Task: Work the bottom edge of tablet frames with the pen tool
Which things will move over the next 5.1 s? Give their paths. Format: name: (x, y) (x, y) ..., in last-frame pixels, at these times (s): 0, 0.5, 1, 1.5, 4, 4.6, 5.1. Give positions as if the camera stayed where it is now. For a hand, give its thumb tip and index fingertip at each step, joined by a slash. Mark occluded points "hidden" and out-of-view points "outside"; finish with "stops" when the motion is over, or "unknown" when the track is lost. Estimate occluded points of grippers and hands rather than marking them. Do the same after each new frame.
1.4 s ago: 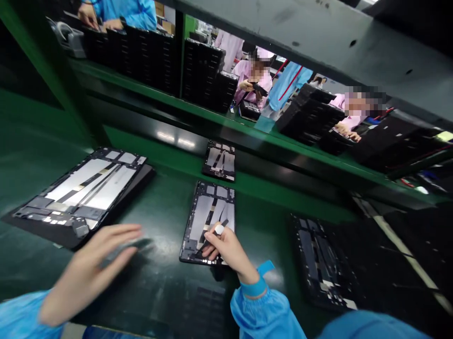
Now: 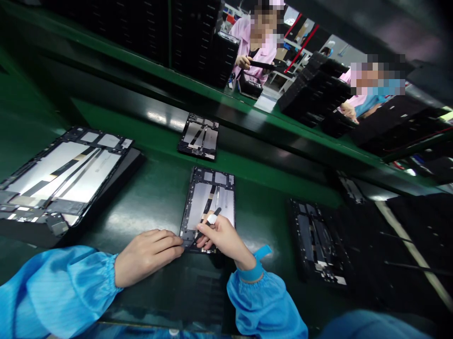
black pen tool with white band: (210, 220) (210, 222) (225, 235) (226, 234) (260, 232) (255, 258) (217, 259)
open tablet frame: (199, 137) (199, 137) (199, 137) (199, 137) (200, 218) (216, 220) (219, 214)
left hand: (177, 252)/(184, 250) (170, 253)/(188, 249) (169, 248)/(188, 249) (168, 250)/(190, 247) (190, 243)/(187, 247) (182, 251)/(190, 230) (200, 250)/(199, 248)
right hand: (191, 225)/(199, 228) (195, 223)/(202, 227) (212, 232)/(215, 239) (212, 230)/(215, 239) (256, 219)/(247, 207) (234, 261)/(242, 235) (203, 249)/(197, 238)

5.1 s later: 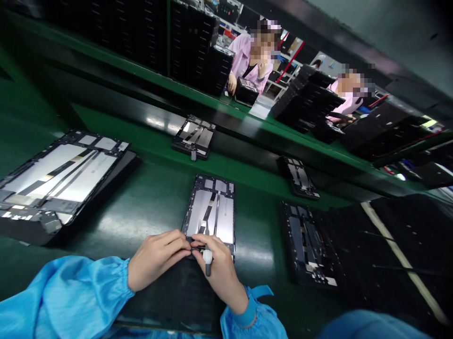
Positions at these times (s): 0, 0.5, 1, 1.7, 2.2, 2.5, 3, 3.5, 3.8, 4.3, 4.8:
black pen tool with white band: (207, 259) (209, 259) (210, 259) (205, 261) (202, 263) (231, 266) (225, 267) (215, 273) (225, 272) (199, 272) (218, 234)
left hand: (190, 250)/(190, 248) (188, 252)/(186, 252) (188, 249)/(191, 253) (180, 257)/(185, 258) (167, 257)/(187, 256) (168, 259)/(188, 253) (169, 258)/(188, 252) (167, 260)/(184, 256) (162, 270)/(179, 266) (161, 292)/(176, 297) (170, 273)/(181, 272)
right hand: (195, 250)/(189, 238) (196, 251)/(193, 237) (194, 252)/(192, 242) (196, 254)/(190, 242) (196, 253)/(189, 240) (218, 256)/(208, 244) (211, 258)/(206, 262) (202, 266)/(196, 264) (203, 266)/(202, 265) (183, 275)/(185, 280) (200, 236)/(208, 239)

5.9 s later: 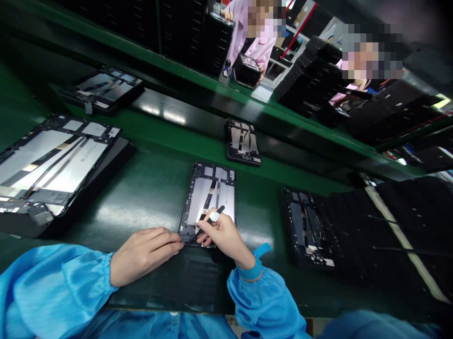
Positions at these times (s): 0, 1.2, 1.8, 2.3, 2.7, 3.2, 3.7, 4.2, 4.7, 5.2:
black pen tool with white band: (211, 218) (227, 229) (218, 185) (234, 158) (241, 190) (246, 254) (206, 244) (203, 247) (196, 250) (228, 257)
open tablet frame: (210, 202) (210, 202) (172, 168) (151, 102) stops
open tablet frame: (243, 141) (243, 141) (243, 141) (215, 129) (214, 164) (206, 206) (206, 202) stops
left hand: (176, 247)/(182, 245) (173, 244)/(195, 240) (173, 200)/(187, 192) (194, 147)/(192, 138) (190, 179)/(189, 168) (179, 240)/(183, 217) (186, 237)/(191, 240) (184, 243)/(181, 248) (161, 248)/(183, 242) (160, 248)/(185, 241)
right hand: (194, 222)/(202, 225) (214, 226)/(216, 231) (210, 177)/(202, 177) (234, 157)/(234, 150) (231, 190)/(236, 179) (228, 243)/(231, 228) (192, 239)/(190, 232) (194, 244)/(187, 235) (197, 243)/(186, 233) (210, 247)/(198, 238)

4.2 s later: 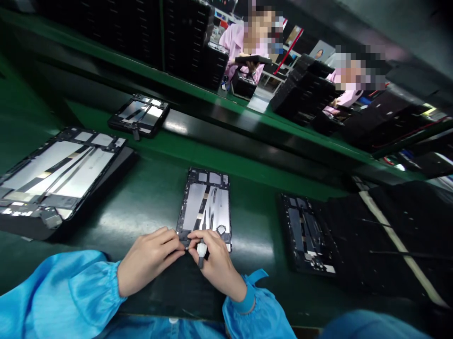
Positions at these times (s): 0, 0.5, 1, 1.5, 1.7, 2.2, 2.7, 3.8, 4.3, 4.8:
black pen tool with white band: (202, 251) (196, 255) (226, 259) (220, 259) (227, 258) (212, 263) (202, 268) (206, 221) (206, 222) (222, 231)
left hand: (183, 247)/(181, 252) (161, 252)/(182, 247) (160, 252)/(184, 245) (160, 253)/(184, 246) (158, 251)/(184, 246) (162, 252)/(181, 247) (157, 296)/(172, 293) (168, 252)/(179, 249) (166, 252)/(181, 250) (164, 250)/(184, 248)
right hand: (193, 248)/(187, 239) (196, 248)/(185, 237) (209, 250)/(197, 242) (206, 252)/(200, 252) (214, 250)/(207, 252) (197, 259)/(192, 256) (184, 271)/(188, 273) (188, 225)/(196, 228) (189, 226)/(196, 229) (209, 230)/(212, 234)

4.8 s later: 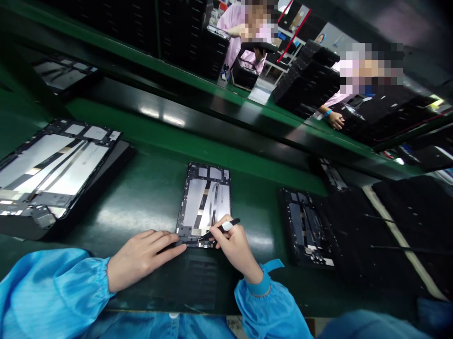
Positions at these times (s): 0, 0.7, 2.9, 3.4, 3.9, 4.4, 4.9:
black pen tool with white band: (223, 228) (222, 229) hidden hidden (227, 235) (244, 242) (203, 248)
open tablet frame: (52, 170) (52, 170) (77, 177) (171, 188) (201, 207) (201, 207) (204, 202)
left hand: (164, 247)/(184, 245) (163, 249)/(188, 242) (26, 164)/(22, 161) (142, 174)/(140, 167) (175, 218)/(176, 191) (173, 245)/(177, 222) (181, 238)/(185, 243)

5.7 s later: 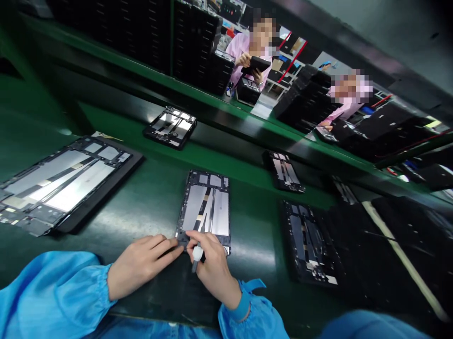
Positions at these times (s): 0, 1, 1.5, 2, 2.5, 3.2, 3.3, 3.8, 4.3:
black pen tool with white band: (197, 255) (214, 263) (224, 262) (213, 264) (197, 278) (208, 221) stops
left hand: (168, 253)/(183, 250) (162, 252)/(185, 249) (160, 253)/(181, 250) (161, 259)/(177, 254) (157, 308)/(173, 304) (168, 251)/(179, 249) (168, 253)/(179, 250) (168, 253)/(179, 250) (162, 253)/(182, 249)
right hand: (195, 249)/(183, 235) (200, 255)/(197, 255) (209, 252)/(205, 252) (196, 261)/(194, 258) (179, 283)/(183, 287) (189, 226)/(199, 228) (188, 227)/(198, 229) stops

